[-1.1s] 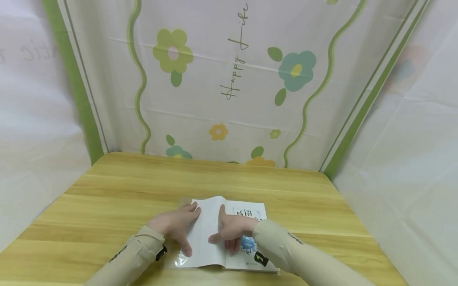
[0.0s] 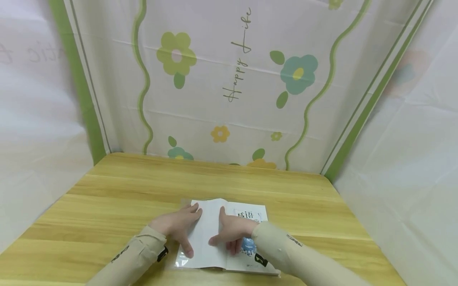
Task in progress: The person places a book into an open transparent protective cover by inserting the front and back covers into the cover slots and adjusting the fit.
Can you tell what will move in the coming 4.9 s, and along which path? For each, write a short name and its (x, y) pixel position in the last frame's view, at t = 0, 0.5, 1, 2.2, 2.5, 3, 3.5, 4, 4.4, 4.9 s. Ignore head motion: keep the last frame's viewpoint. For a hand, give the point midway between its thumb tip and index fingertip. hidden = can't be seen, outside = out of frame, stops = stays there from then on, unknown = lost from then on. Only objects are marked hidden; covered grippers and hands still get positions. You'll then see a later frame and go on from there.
white paperback book: (225, 237) (226, 236) (223, 236) (222, 235) (222, 235) (221, 235) (219, 235) stops
transparent plastic book cover: (181, 258) (181, 259) (180, 259) (171, 260) (170, 262) (211, 267) (209, 269) (209, 268) stops
right hand: (216, 226) (216, 222) (214, 222) (215, 219) (215, 220) (215, 219) (213, 220) stops

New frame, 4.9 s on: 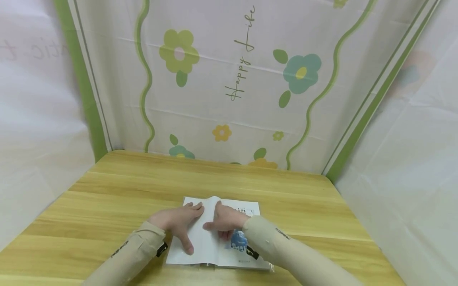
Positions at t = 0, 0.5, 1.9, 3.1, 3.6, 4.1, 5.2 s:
right hand: (211, 217) (211, 216) (211, 218) (256, 217) (250, 218) (248, 217) (258, 207)

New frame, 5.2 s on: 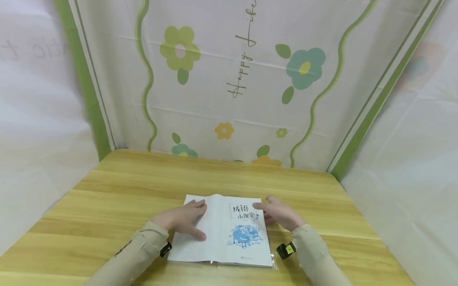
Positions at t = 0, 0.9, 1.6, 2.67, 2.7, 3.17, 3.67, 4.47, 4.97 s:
right hand: (261, 205) (257, 212) (258, 210) (252, 210) (252, 210) (250, 207) (253, 206) (249, 202) (247, 211)

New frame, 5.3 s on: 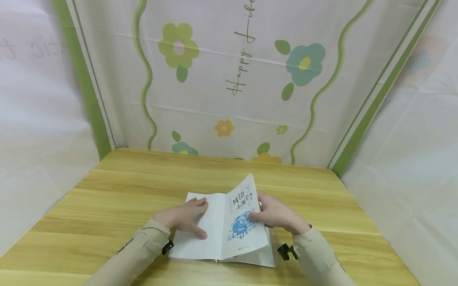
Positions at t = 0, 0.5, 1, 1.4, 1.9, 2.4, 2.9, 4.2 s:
right hand: (247, 212) (246, 210) (245, 210) (244, 211) (245, 215) (253, 219) (247, 219) (217, 224)

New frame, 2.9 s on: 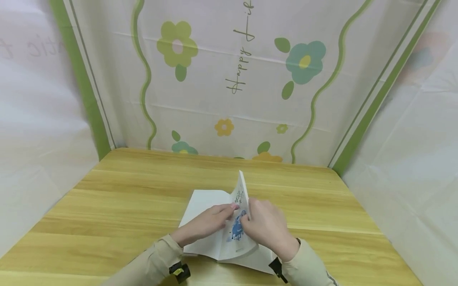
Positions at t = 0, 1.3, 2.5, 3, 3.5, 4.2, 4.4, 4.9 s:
left hand: (238, 208) (228, 202) (213, 205) (210, 204) (199, 206) (190, 210) (186, 214) (182, 220)
right hand: (248, 219) (217, 224) (231, 236) (232, 243) (232, 243) (231, 242) stops

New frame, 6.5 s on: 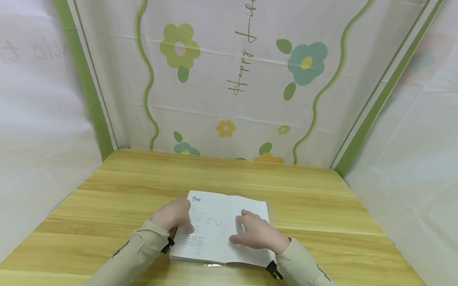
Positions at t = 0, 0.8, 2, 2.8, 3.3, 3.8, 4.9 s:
left hand: (187, 228) (192, 225) (219, 233) (219, 235) (220, 234) (222, 232) (232, 217)
right hand: (233, 238) (233, 234) (251, 219) (259, 205) (257, 217) (255, 216) (246, 207)

